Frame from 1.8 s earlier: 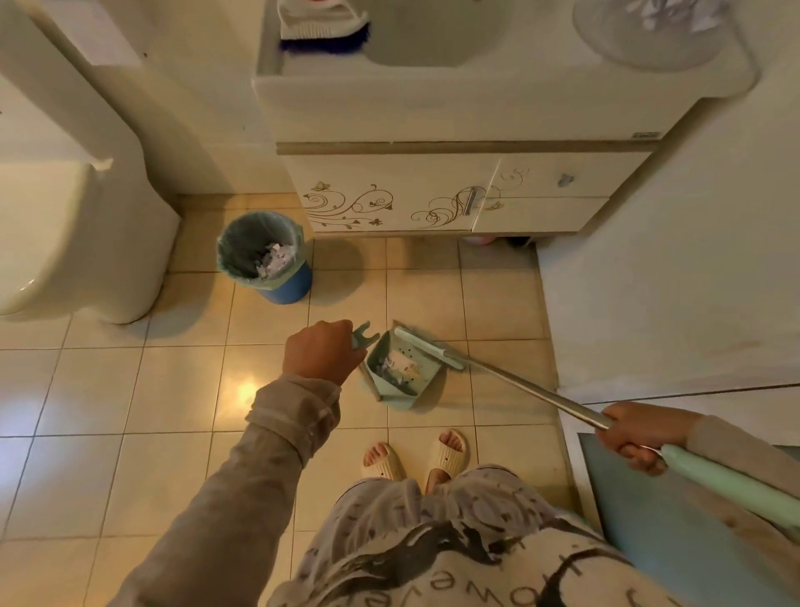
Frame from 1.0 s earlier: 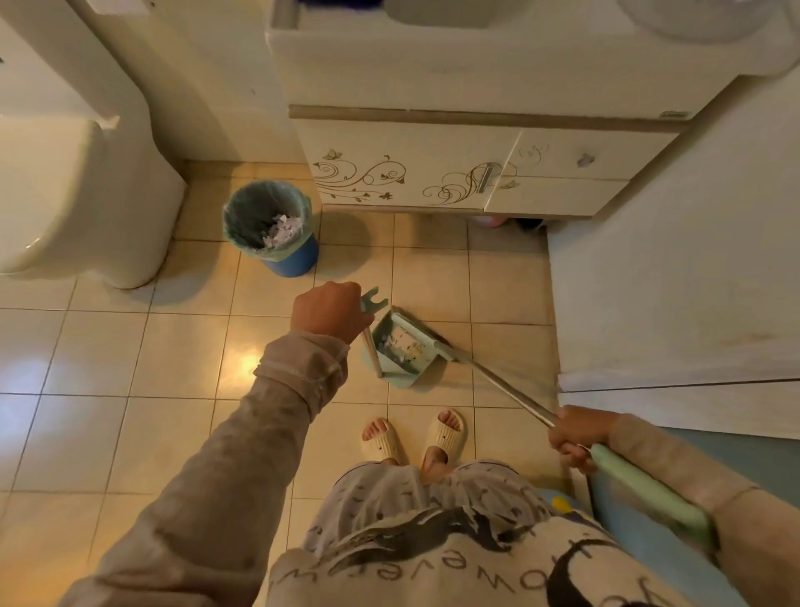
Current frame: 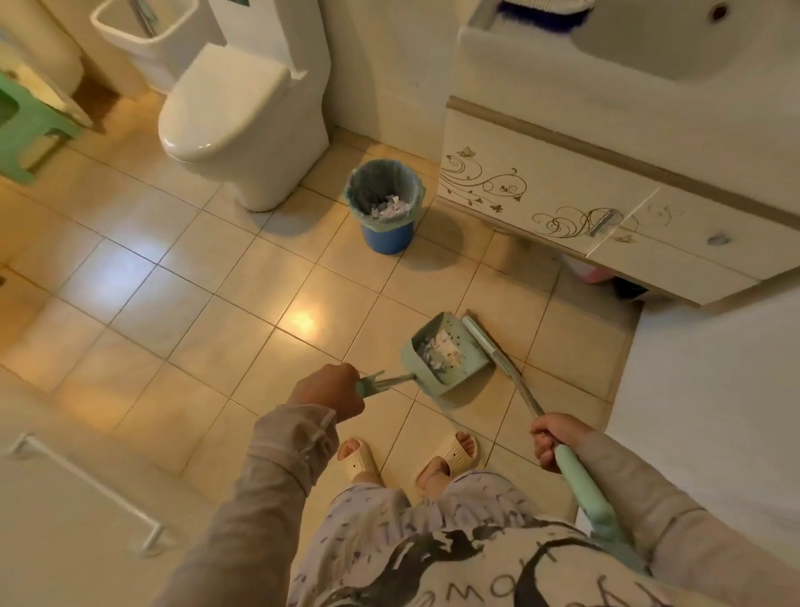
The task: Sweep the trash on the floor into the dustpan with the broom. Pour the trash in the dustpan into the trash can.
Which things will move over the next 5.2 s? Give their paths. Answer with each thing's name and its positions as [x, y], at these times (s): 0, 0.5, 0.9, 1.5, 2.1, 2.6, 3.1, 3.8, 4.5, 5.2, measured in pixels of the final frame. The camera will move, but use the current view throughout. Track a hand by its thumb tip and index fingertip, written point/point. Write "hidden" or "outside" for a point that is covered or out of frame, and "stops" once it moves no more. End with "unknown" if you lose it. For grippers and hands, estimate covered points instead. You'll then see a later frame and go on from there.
green long-handled dustpan: [438, 359] [300, 393] [255, 363] [234, 224] [281, 184] [319, 186] [304, 182] [311, 184] [311, 183] [302, 170]
green broom with metal shaft: [531, 402] [453, 421] [415, 407] [426, 397] [416, 402] [426, 398] [417, 404] [396, 390] stops
white paper scraps: [439, 352] [357, 357] [320, 327] [312, 196] [356, 184] [381, 201] [380, 212] stops
left hand: [355, 391]/[354, 382] [227, 409]/[230, 386] [180, 403]/[180, 384] [173, 329]/[172, 301] [271, 341]/[275, 308] [265, 338]/[280, 302] [259, 284]/[270, 250] [239, 309]/[264, 277] [240, 314]/[277, 291] [228, 305]/[264, 284]
right hand: [534, 433]/[544, 433] [457, 436]/[457, 439] [420, 417]/[420, 416] [430, 412]/[434, 416] [422, 428]/[425, 425] [433, 424]/[437, 421] [426, 426]/[430, 425] [397, 417]/[397, 415] [398, 427]/[398, 424] [398, 426]/[399, 423]

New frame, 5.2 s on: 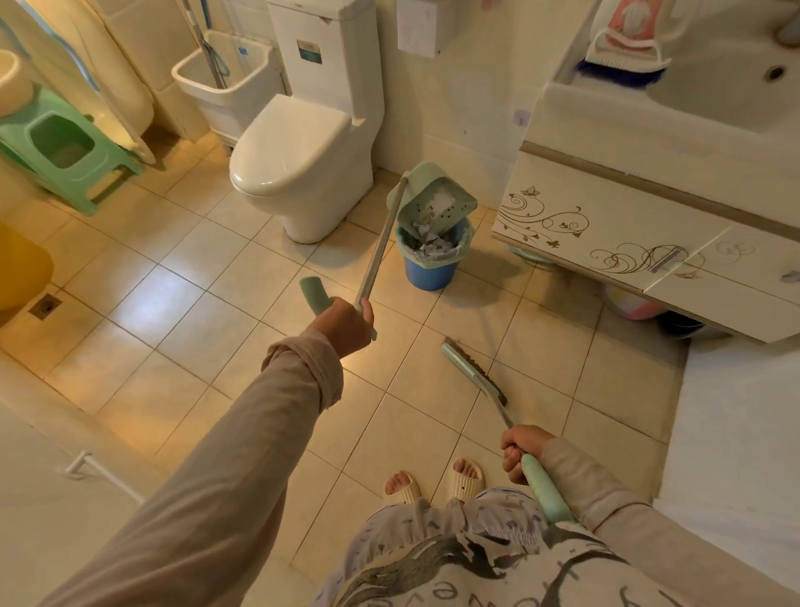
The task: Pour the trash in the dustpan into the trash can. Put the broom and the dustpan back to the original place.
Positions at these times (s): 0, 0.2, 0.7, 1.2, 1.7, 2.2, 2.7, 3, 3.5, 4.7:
green long-handled dustpan: [428, 200] [429, 216] [430, 204] [404, 215] [336, 285] [315, 408] [306, 392] [313, 364] [275, 332] [12, 242]
green broom with metal shaft: [506, 419] [510, 423] [507, 418] [507, 423] [492, 419] [482, 406] [464, 377] [451, 334] [377, 257] [158, 188]
left hand: [348, 324]/[379, 305] [360, 351]/[385, 336] [338, 322]/[374, 302] [334, 341]/[346, 303] [289, 347]/[281, 357] [277, 396]/[259, 411] [262, 398]/[250, 411] [249, 386]/[237, 400] [201, 381]/[191, 400] outside
right hand: [506, 450]/[516, 446] [508, 454]/[517, 450] [506, 449]/[513, 450] [505, 453]/[519, 452] [496, 441]/[507, 436] [480, 412]/[484, 409] [461, 378]/[463, 376] [454, 339]/[447, 332] [386, 262]/[387, 250] [167, 195]/[159, 183]

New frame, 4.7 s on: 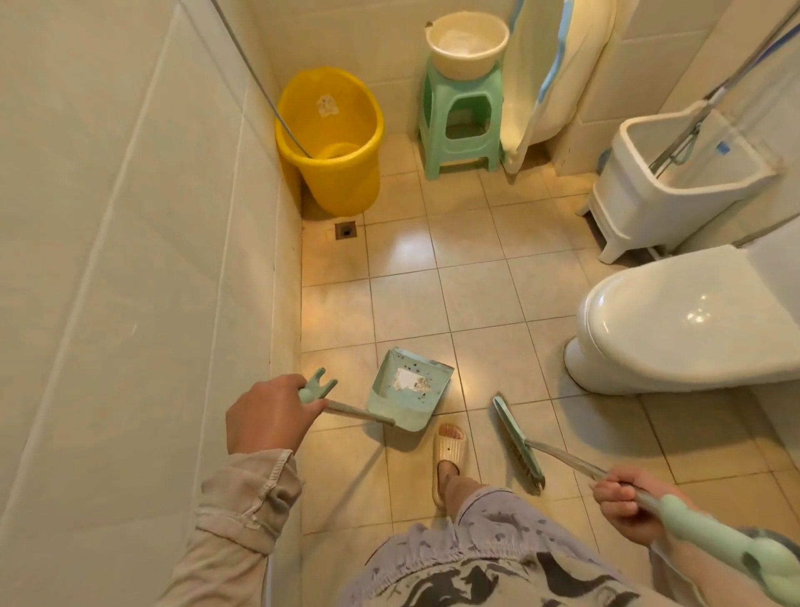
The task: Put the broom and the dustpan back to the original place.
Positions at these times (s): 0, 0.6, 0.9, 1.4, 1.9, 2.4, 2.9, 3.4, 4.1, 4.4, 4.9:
green long-handled dustpan: [405, 394] [404, 234] [411, 168] [478, 122] [538, 102] [600, 56] [645, 61] [698, 62] [751, 64] [767, 65] [799, 56]
green broom with metal shaft: [594, 472] [513, 234] [485, 210] [513, 185] [598, 116] [591, 92] [630, 90] [677, 92] [753, 45] [769, 47] outside
left hand: [329, 386]/[309, 379] [346, 204]/[334, 209] [366, 130]/[359, 129] [445, 82]/[439, 78] [522, 58]/[514, 56] [593, 33]/[590, 32] [672, 47]/[680, 52] [739, 52]/[754, 54] outside outside outside
right hand: [595, 490]/[605, 480] [514, 242]/[516, 230] [480, 219]/[485, 203] [509, 189]/[521, 174] [589, 116]/[603, 101] [580, 93]/[591, 79] [627, 89]/[636, 75] [683, 91]/[693, 82] [774, 48]/[776, 29] [792, 47]/[791, 31] outside

